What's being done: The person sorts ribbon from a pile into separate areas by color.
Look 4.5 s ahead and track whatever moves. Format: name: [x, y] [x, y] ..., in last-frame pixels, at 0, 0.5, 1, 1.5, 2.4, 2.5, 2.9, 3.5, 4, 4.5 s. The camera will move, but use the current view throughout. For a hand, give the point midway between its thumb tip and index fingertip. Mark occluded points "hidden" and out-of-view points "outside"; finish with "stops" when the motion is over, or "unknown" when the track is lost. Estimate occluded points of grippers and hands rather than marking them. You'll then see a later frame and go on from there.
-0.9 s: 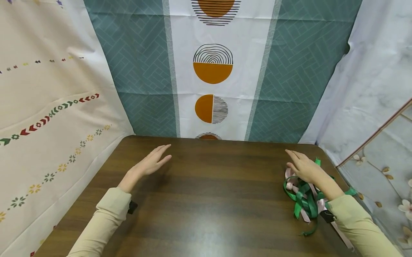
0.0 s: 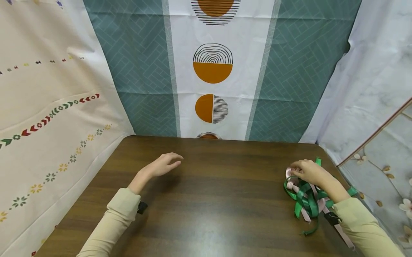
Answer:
bright green ribbon: [292, 194] [292, 194] [291, 191] [287, 184] [278, 167] [276, 165] [275, 154] [269, 146] [258, 144] [245, 148]
left hand: [179, 161] [187, 165] [201, 168] [226, 172] [270, 161] [271, 163] [263, 164] [232, 154] [201, 145] [181, 149]
right hand: [289, 171] [291, 180] [294, 179] [290, 172] [276, 163] [275, 162] [286, 149] [302, 140] [304, 143] [300, 148]

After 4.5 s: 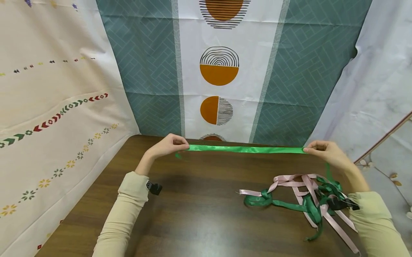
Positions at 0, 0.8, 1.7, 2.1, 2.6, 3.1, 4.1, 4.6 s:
bright green ribbon: [250, 150] [233, 154] [227, 155] stops
left hand: [186, 149] [163, 153] [156, 149] [156, 151] [152, 151] [149, 148] [151, 146] [155, 147]
right hand: [305, 151] [298, 154] [296, 159] [296, 164] [297, 165] [304, 161] [301, 153] [298, 152]

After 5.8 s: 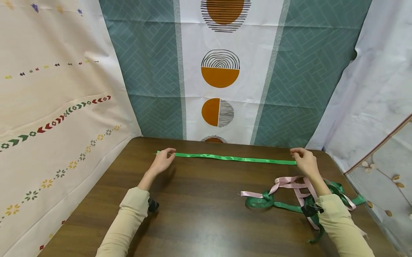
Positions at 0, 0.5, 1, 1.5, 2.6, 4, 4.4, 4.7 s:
dark green ribbon: [272, 203] [272, 203] [272, 203] [272, 203] [272, 203] [272, 206] [273, 191] [263, 175]
left hand: [173, 152] [179, 156] [184, 158] [188, 163] [205, 173] [248, 200] [260, 185] [255, 178]
right hand: [292, 152] [288, 153] [282, 156] [278, 161] [266, 182] [262, 200] [263, 184] [271, 179]

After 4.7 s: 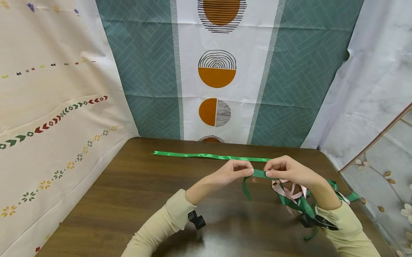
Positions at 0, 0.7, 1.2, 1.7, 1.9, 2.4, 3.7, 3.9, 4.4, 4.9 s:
dark green ribbon: [260, 173] [275, 163] [251, 160] [235, 162] [232, 162] [227, 162] stops
left hand: [252, 176] [223, 166] [193, 159] [177, 162] [172, 163] [166, 162] [163, 158] stops
right hand: [267, 177] [317, 164] [310, 161] [293, 161] [289, 161] [284, 164] [283, 168] [283, 168] [285, 163] [291, 155]

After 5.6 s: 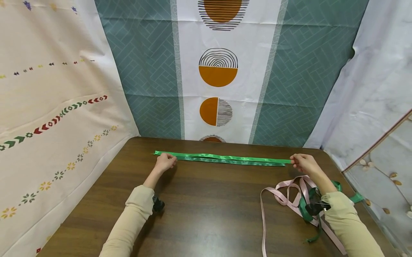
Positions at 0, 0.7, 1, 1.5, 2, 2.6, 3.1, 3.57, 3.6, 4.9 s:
left hand: [173, 160] [183, 161] [188, 162] [199, 165] [207, 170] [217, 175] [227, 184] [241, 194] [242, 194] [277, 209]
right hand: [290, 157] [291, 159] [292, 162] [292, 165] [292, 170] [295, 176] [297, 182] [297, 186] [298, 187] [301, 200]

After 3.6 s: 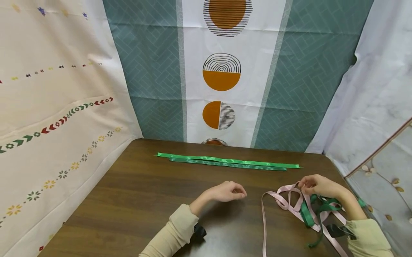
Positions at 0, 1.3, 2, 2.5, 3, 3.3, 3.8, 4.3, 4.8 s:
dark green ribbon: [307, 216] [307, 216] [306, 216] [298, 204] [291, 193] [289, 188] [285, 180] [278, 175] [273, 173]
left hand: [244, 197] [279, 213] [293, 214] [294, 202] [292, 193] [286, 189] [285, 181] [276, 175] [261, 169]
right hand: [299, 191] [303, 204] [298, 208] [292, 198] [292, 193] [290, 189] [288, 184] [287, 182] [285, 181]

